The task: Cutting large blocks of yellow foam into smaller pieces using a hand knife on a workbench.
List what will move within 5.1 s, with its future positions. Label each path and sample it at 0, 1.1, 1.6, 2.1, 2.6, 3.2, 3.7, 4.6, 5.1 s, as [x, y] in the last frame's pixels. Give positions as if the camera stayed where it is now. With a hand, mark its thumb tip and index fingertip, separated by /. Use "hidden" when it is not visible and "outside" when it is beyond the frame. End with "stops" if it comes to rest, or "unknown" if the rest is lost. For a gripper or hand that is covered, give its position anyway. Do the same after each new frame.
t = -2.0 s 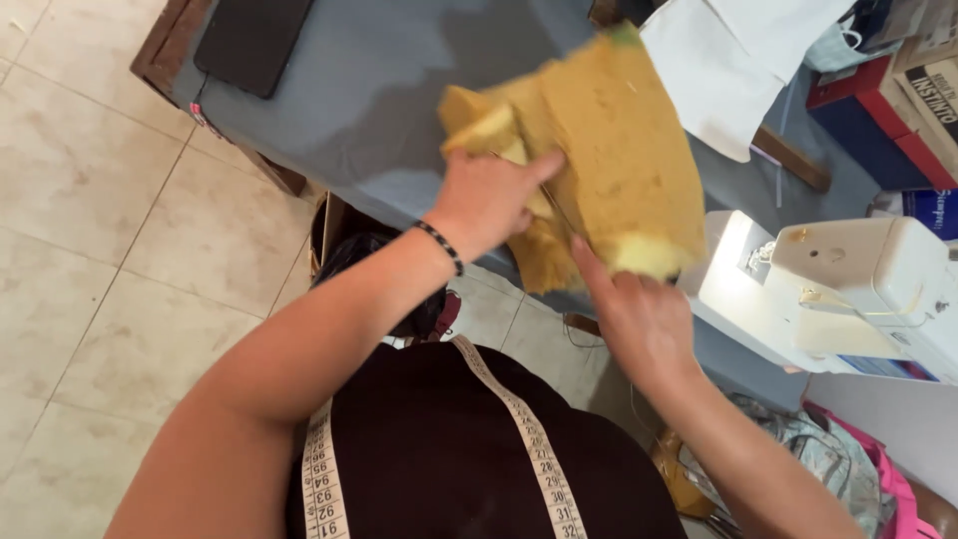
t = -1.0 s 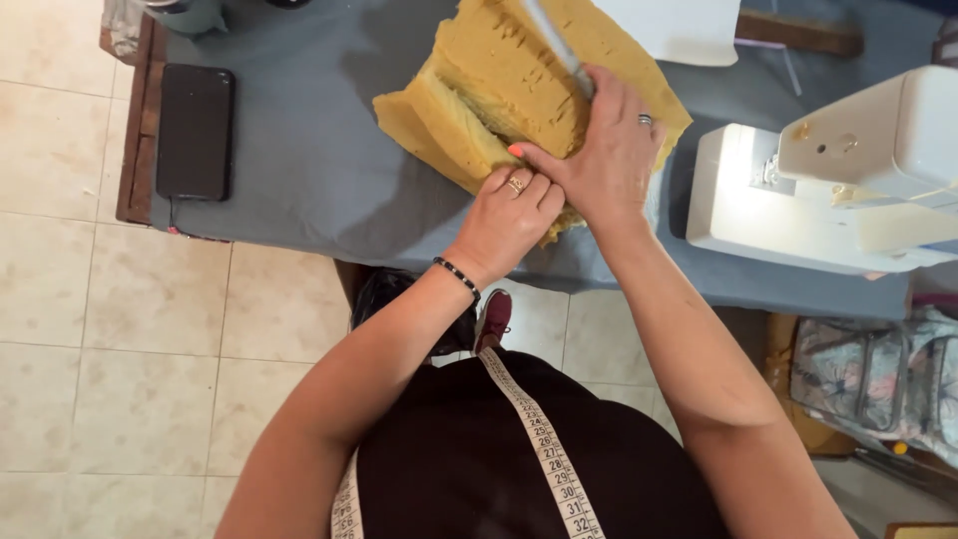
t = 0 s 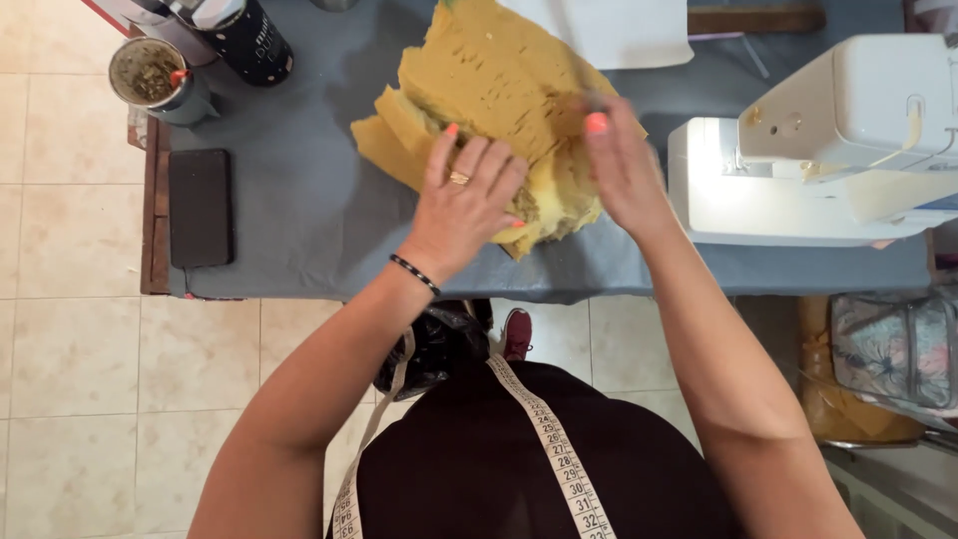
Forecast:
large yellow foam block: [494, 120] [517, 138] [494, 138] [484, 136] [480, 127] [477, 116] [484, 122] [481, 136] [454, 155]
long metal knife: [578, 67] [523, 232] [501, 163] [489, 61] [490, 40] [491, 15] [414, 93] [552, 118] [533, 181]
left hand: [516, 232]/[514, 161] [491, 247]/[532, 117] [495, 222]/[461, 162] [467, 160]/[472, 140] [447, 151]/[455, 176] [466, 171]/[467, 168] [413, 124]/[367, 134] [458, 219]/[439, 200] [448, 250]/[424, 236]
right hand: [594, 128]/[582, 113] [598, 301]/[557, 271] [541, 215]/[554, 192] [448, 111]/[502, 62] [471, 81]/[522, 49] [476, 86]/[527, 38] [460, 152]/[473, 87] [546, 213]/[569, 186] [527, 244]/[530, 235]

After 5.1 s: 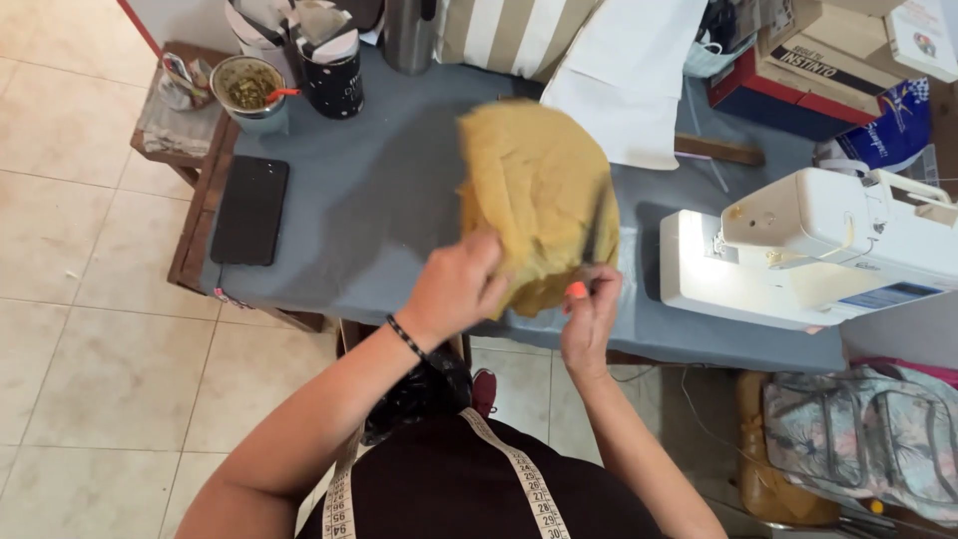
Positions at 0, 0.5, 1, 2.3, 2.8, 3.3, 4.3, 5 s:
large yellow foam block: [536, 202] [470, 181] [470, 176] [491, 158] [498, 173] [502, 188] [510, 195] [500, 196]
long metal knife: [594, 232] [566, 251] [507, 251] [539, 272] [506, 218] [505, 294] [527, 175] [514, 166]
left hand: [514, 279]/[496, 264] [494, 313]/[469, 289] [495, 297]/[487, 248] [489, 258]/[467, 219] [505, 246]/[490, 263] [495, 278]/[496, 293] [535, 284]/[482, 300] [508, 297]/[487, 315]
right hand: [585, 281]/[582, 277] [583, 309]/[581, 278] [543, 318]/[531, 287] [558, 328]/[557, 302] [524, 273]/[525, 276] [519, 325]/[527, 324] [506, 217]/[546, 218] [510, 220]/[543, 219]

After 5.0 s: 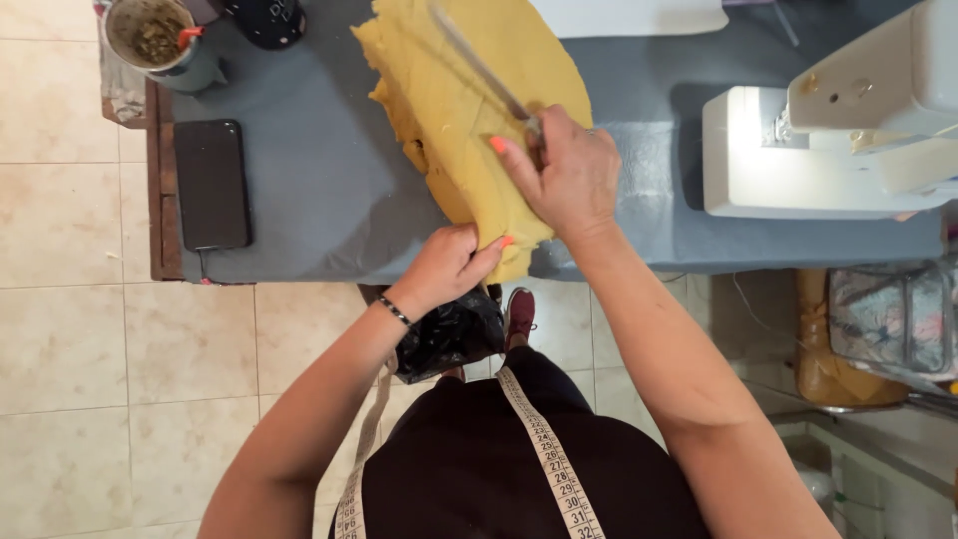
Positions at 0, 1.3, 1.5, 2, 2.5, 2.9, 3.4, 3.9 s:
large yellow foam block: [476, 120] [494, 108] [497, 108] [500, 99] [477, 105] [486, 105] [505, 109] [474, 70]
long metal knife: [486, 75] [499, 204] [517, 233] [636, 247] [549, 108] [531, 169] [515, 189] [591, 259]
left hand: [506, 243]/[486, 264] [453, 139]/[463, 167] [448, 137]/[459, 163] [492, 141]/[477, 186] [519, 195]/[509, 220] [518, 178]/[504, 213] [488, 178]/[491, 205] [451, 152]/[451, 175]
right hand: [491, 150]/[536, 141] [539, 262]/[514, 232] [556, 297]/[533, 268] [648, 318]/[649, 283] [590, 177]/[580, 137] [584, 232]/[560, 205] [571, 248]/[545, 225] [630, 322]/[620, 296]

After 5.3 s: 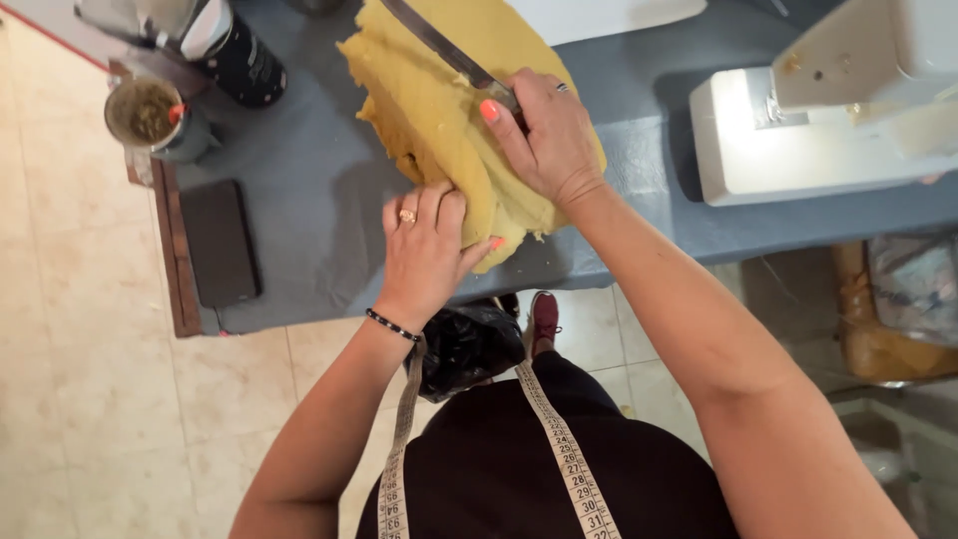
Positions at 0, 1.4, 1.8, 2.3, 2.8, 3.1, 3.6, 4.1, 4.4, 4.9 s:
large yellow foam block: [464, 120] [503, 118] [496, 118] [491, 123] [473, 123] [474, 108] [553, 150] [522, 188] [511, 166] [498, 121]
long metal knife: [452, 57] [523, 258] [501, 219] [511, 244] [638, 248] [633, 103] [647, 14] [501, 73] [517, 46] [529, 145]
left hand: [496, 246]/[465, 204] [516, 256]/[538, 176] [486, 248]/[532, 172] [482, 249]/[525, 182] [498, 235]/[462, 190] [550, 249]/[460, 208] [547, 187]/[519, 208] [606, 292]/[579, 237] [560, 236]/[518, 218] [526, 159]/[505, 155]
right hand: [486, 108]/[507, 110] [570, 288]/[553, 269] [554, 262]/[528, 240] [557, 295]/[535, 256] [634, 294]/[638, 268] [612, 164]/[608, 134] [647, 54]/[627, 9] [584, 107]/[567, 67] [581, 86]/[563, 47] [602, 194]/[569, 148]

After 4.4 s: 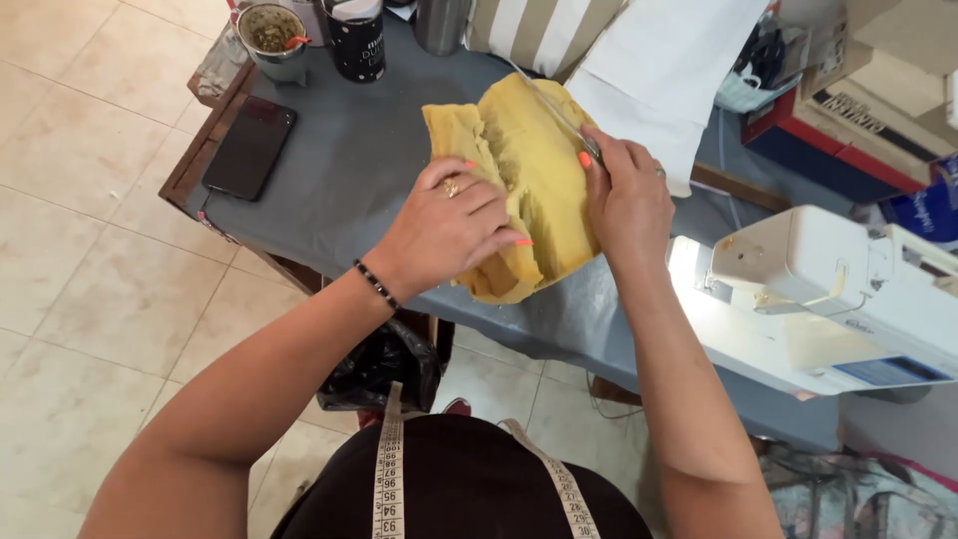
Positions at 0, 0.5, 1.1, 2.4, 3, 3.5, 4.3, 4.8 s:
large yellow foam block: [516, 187] [523, 155] [518, 142] [509, 132] [545, 178] [540, 179] [534, 198] [516, 214]
long metal knife: [560, 114] [539, 166] [522, 238] [519, 301] [550, 29] [557, 55] [580, 62] [621, 91]
left hand: [527, 242]/[504, 218] [529, 185]/[517, 178] [458, 146]/[480, 149] [450, 119]/[445, 128] [489, 255]/[481, 168] [503, 166]/[506, 180] [435, 256]/[441, 260] [407, 290]/[409, 293]
right hand: [587, 161]/[587, 131] [569, 224]/[563, 178] [534, 287]/[526, 249] [539, 358]/[543, 326] [496, 81]/[555, 70] [501, 100]/[572, 87] [554, 91]/[596, 90] [605, 101]/[633, 104]

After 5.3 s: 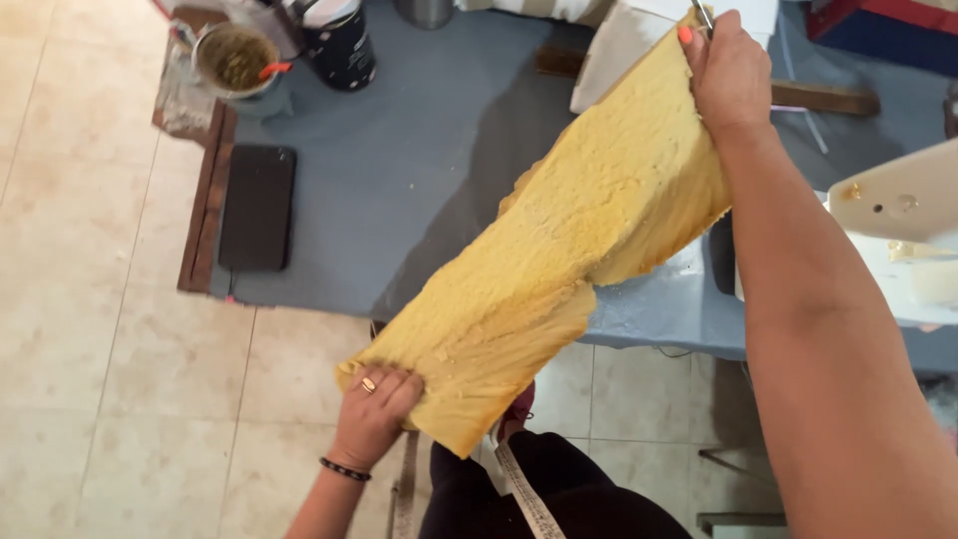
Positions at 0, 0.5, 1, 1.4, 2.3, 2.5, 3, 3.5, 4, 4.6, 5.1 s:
large yellow foam block: [569, 240] [519, 285] [511, 280] [565, 262] [581, 205] [570, 205] [596, 221] [597, 202] [637, 166] [618, 308] [599, 263]
long metal knife: [704, 18] [643, 35] [615, 57] [532, 126] [469, 149] [472, 154] [797, 169] [770, 183] [871, 121] [751, 290] [808, 267]
thin yellow foam slice: hidden hidden hidden hidden [303, 446] [245, 446] [347, 194] [412, 211] [358, 218] stops
left hand: [410, 380]/[418, 383] [350, 474]/[359, 471] [366, 443]/[384, 439] [451, 403]/[406, 369] [306, 438]/[298, 434] [233, 439]/[218, 446] [343, 120]/[284, 120] [433, 141]/[397, 114] [561, 202]/[526, 156] [641, 317]/[584, 177] [632, 318]/[634, 118]
right hand: [688, 32]/[718, 45] [644, 66]/[670, 93] [619, 70]/[648, 86] [566, 169]/[573, 166] [511, 171]/[530, 171] [512, 168]/[529, 172] [755, 199]/[751, 212] [738, 225]/[738, 217] [783, 208]/[800, 175] [703, 376]/[679, 351] [862, 370]/[842, 304]

